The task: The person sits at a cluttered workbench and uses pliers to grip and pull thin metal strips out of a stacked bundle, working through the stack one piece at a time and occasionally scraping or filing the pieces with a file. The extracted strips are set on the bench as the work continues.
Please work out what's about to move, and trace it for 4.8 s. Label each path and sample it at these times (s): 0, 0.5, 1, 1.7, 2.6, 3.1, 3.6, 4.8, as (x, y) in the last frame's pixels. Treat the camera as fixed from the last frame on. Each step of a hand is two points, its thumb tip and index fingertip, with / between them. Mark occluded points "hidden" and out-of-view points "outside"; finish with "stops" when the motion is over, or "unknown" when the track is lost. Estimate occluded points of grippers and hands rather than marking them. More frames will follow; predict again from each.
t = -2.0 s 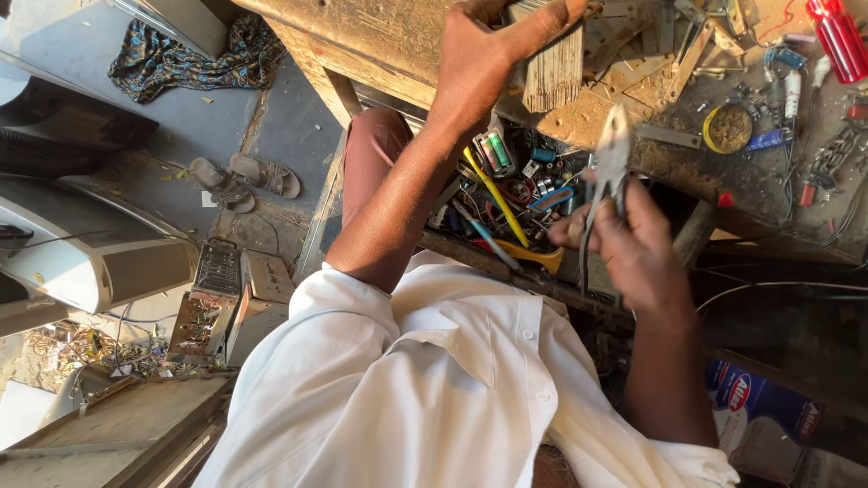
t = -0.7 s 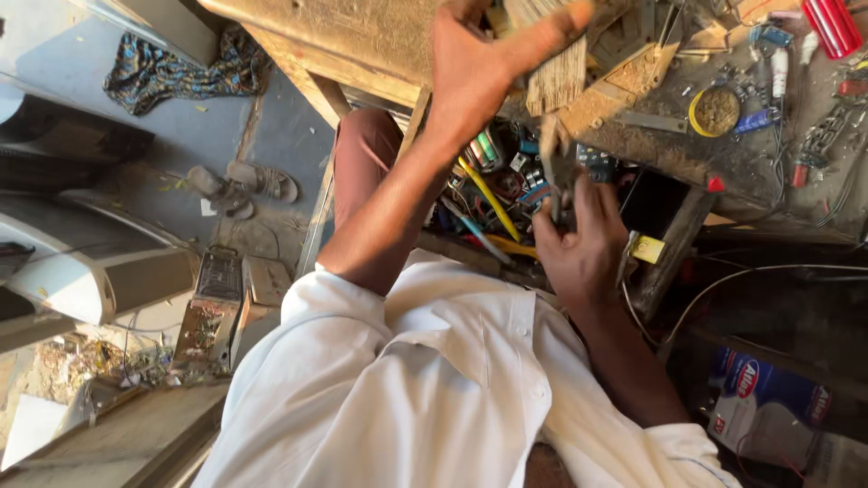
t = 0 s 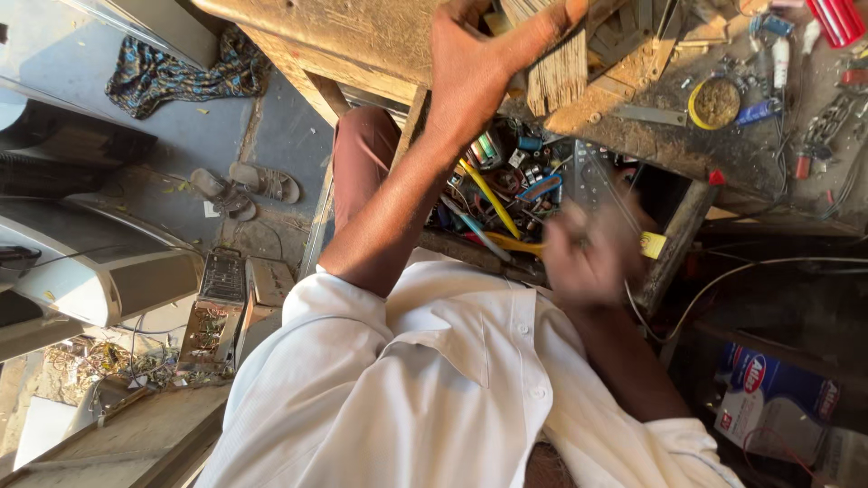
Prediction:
metal pliers with dark handles: (586, 190) (572, 183) (651, 206) (615, 197) (597, 211) (695, 263) (736, 387) (595, 242)
transformer with stacked metal core: (553, 57) (551, 66) (538, 69) (540, 76) (547, 95) (551, 106) hidden (528, 87)
left hand: (565, 17)/(543, 5) (554, 25)/(539, 19) (533, 23)/(527, 29) (532, 36)/(526, 40) (563, 64)/(544, 43) (557, 66)/(549, 55) unknown
right hand: (576, 217)/(627, 186) (558, 215)/(581, 201) (590, 219)/(617, 202) (582, 222)/(608, 209) (575, 239)/(598, 242) (617, 244)/(641, 249) (615, 257)/(643, 263) (590, 283)/(569, 245)

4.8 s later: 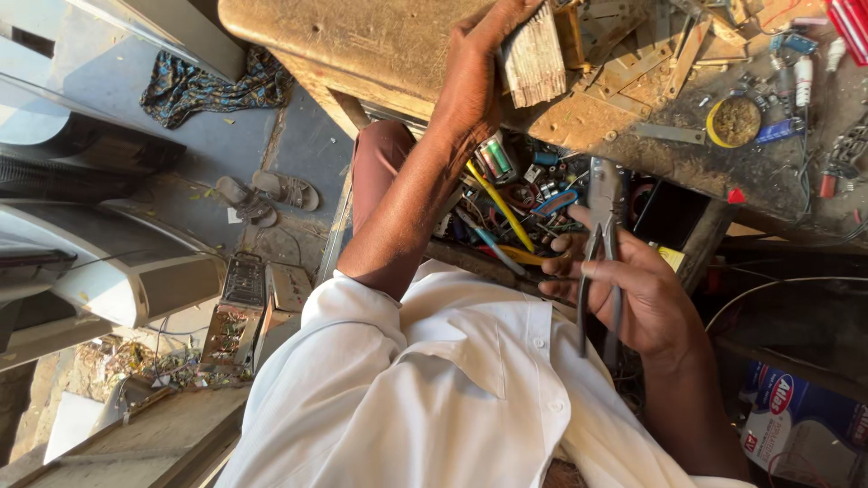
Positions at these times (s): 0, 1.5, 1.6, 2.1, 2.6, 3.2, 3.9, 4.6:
metal pliers with dark handles: (604, 217) (552, 176) (552, 173) (591, 222) (631, 155) (671, 182) (647, 195) (635, 230)
transformer with stacked metal core: (534, 52) (538, 66) (537, 67) (503, 47) (513, 48) (535, 62) (567, 75) (568, 88)
thin metal strip: hidden hidden hidden (592, 129) (621, 75) hidden hidden hidden
left hand: (514, 7)/(538, 12) (559, 39)/(555, 28) (563, 38)/(560, 24) (486, 6)/outside (494, 8)/outside (521, 17)/(540, 28) (585, 30)/(571, 12) (591, 47)/(565, 51)
right hand: (598, 259)/(576, 221) (548, 213)/(528, 207) (550, 211)/(535, 215) (576, 250)/(565, 260) (635, 182)/(603, 178) (689, 215)/(643, 205) (602, 244)/(644, 203) (609, 250)/(637, 238)

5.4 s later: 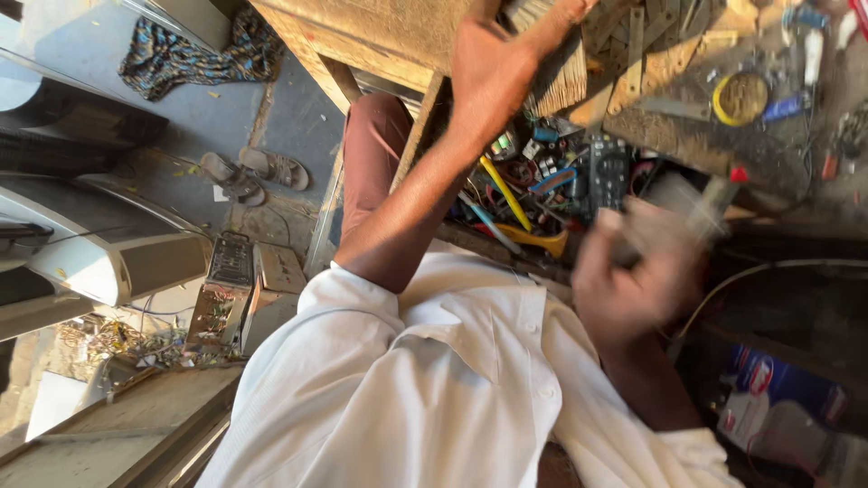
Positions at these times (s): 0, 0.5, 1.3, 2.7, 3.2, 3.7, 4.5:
metal pliers with dark handles: (667, 224) (711, 366) (644, 271) (622, 185) (648, 162) (638, 147) (675, 109)
transformer with stacked metal core: (553, 57) (561, 62) (564, 64) (531, 68) (520, 92) (530, 86) (581, 74)
left hand: outside outside (566, 8)/(558, 4) (471, 8)/(539, 12) (451, 20)/(553, 26) (463, 23)/(563, 24) outside/(595, 19)
right hand: (610, 217)/(622, 215) (633, 224)/(652, 240) (589, 204)/(595, 207) (575, 229)/(586, 196) (583, 198)/(607, 163) (593, 178)/(601, 161) (602, 129)/(622, 111)

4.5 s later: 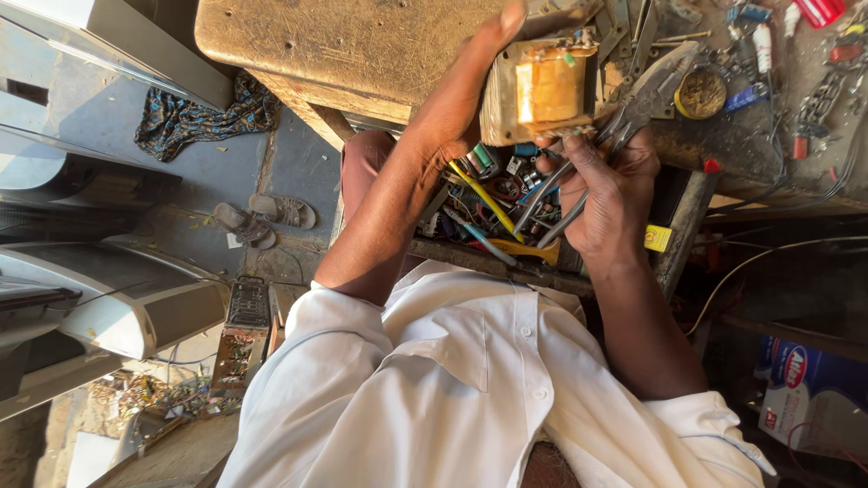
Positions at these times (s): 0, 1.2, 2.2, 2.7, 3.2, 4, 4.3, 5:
metal pliers with dark handles: (635, 108) (594, 215) (545, 201) (543, 197) (588, 198) (576, 185) (569, 177) (565, 172)
transformer with stacked metal core: (542, 88) (544, 81) (530, 99) (526, 92) (508, 60) (544, 71) (547, 71) (541, 65)
left hand: (502, 20)/(549, 38) (559, 71)/(538, 35) (538, 99)/(517, 54) (535, 87)/(515, 45) (508, 44)/(490, 22) (546, 58)/(525, 27) (551, 59)/(531, 27) (549, 52)/(533, 20)
right hand: (570, 135)/(587, 116) (595, 252)/(567, 229) (548, 241)/(521, 225) (550, 225)/(532, 240) (582, 226)/(566, 229) (583, 226)/(556, 207) (577, 219)/(549, 197) (573, 198)/(546, 202)

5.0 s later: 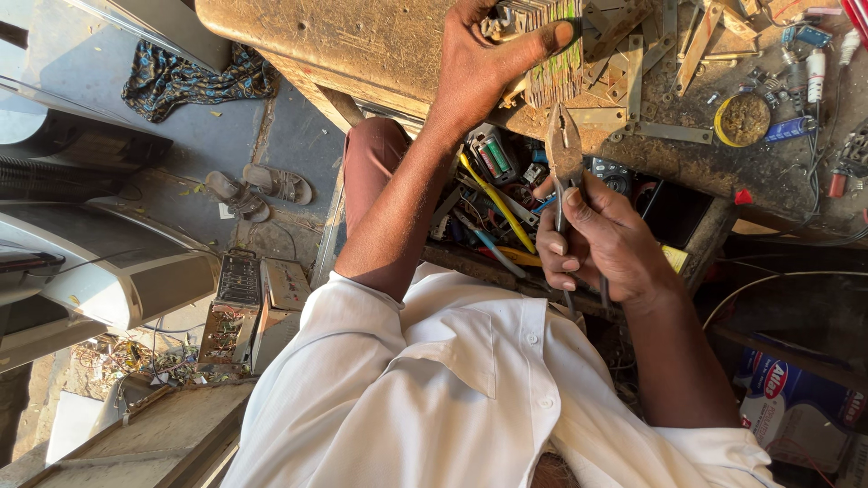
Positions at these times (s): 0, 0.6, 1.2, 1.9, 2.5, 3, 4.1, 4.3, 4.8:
metal pliers with dark handles: (566, 165) (562, 198) (643, 171) (604, 172) (610, 170) (674, 193) (716, 262) (582, 184) (642, 206)
transformer with stacked metal core: (551, 52) (533, 37) (470, 6) (550, 50) (555, 63) (568, 68) (571, 58) (582, 51) (557, 39)
thin metal strip: (559, 92) (541, 112) (645, 55) (625, 28) (625, 28) hidden hidden hidden hidden
left hand: (560, 39)/(547, 3) (517, 20)/(520, 11) outside (556, 29)/(544, 8) (566, 52)/(551, 11) (587, 86)/(565, 25) (586, 97)/(568, 23) (583, 90)/(564, 11) (578, 67)/(546, 4)
right hand: (571, 193)/(544, 194) (561, 226)/(548, 231) (633, 202)/(618, 198) (605, 204)/(577, 198) (609, 213)/(583, 196) (635, 218)/(675, 194) (636, 236)/(689, 228) (583, 214)/(611, 184) (610, 214)/(640, 214)

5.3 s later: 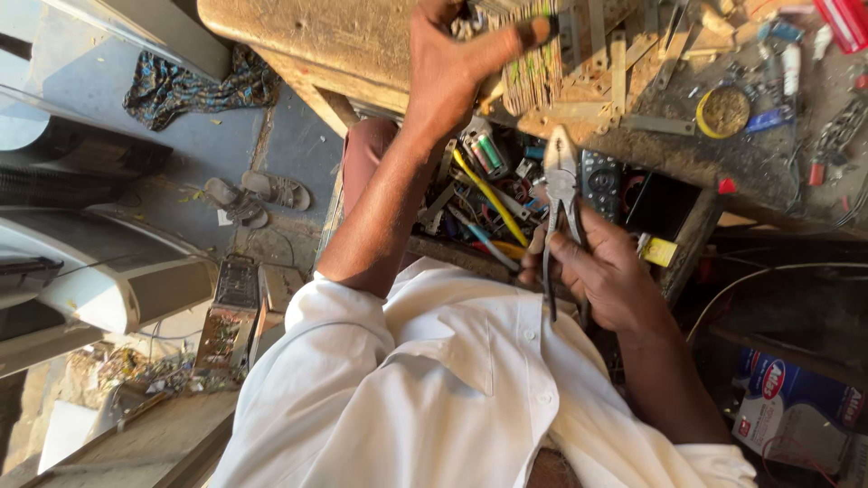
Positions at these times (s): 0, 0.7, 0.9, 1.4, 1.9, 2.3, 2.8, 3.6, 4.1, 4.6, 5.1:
metal pliers with dark handles: (562, 183) (549, 176) (547, 174) (549, 180) (566, 186) (562, 190) (551, 185) (613, 97) (563, 164) (554, 167) (547, 169)
transformer with stacked metal core: (529, 57) (521, 68) (520, 68) (523, 68) (554, 68) (540, 70) (528, 72) (471, 24) (518, 45) (521, 56) (510, 56)
thin metal strip: hidden hidden hidden (541, 100) (569, 105) (556, 113) (545, 109) outside (580, 16) stops
left hand: (532, 33)/(510, 5) (516, 41)/(516, 23) (512, 44)/(512, 26) (520, 46)/(520, 30) (556, 38)/(548, 26) (541, 46)/(538, 33) (529, 46)/(527, 32) outside (500, 17)/(501, 17) (511, 29)/(510, 22) (488, 17)/(494, 11)
right hand: (557, 234)/(541, 199) (553, 217)/(530, 194) (552, 210)/(528, 192) (549, 209)/(532, 210) (566, 221)/(545, 216) (567, 226)/(544, 221) (557, 221)/(537, 220) (603, 129)/(586, 130) (565, 211)/(539, 173) (560, 211)/(533, 180) (544, 200)/(527, 208)

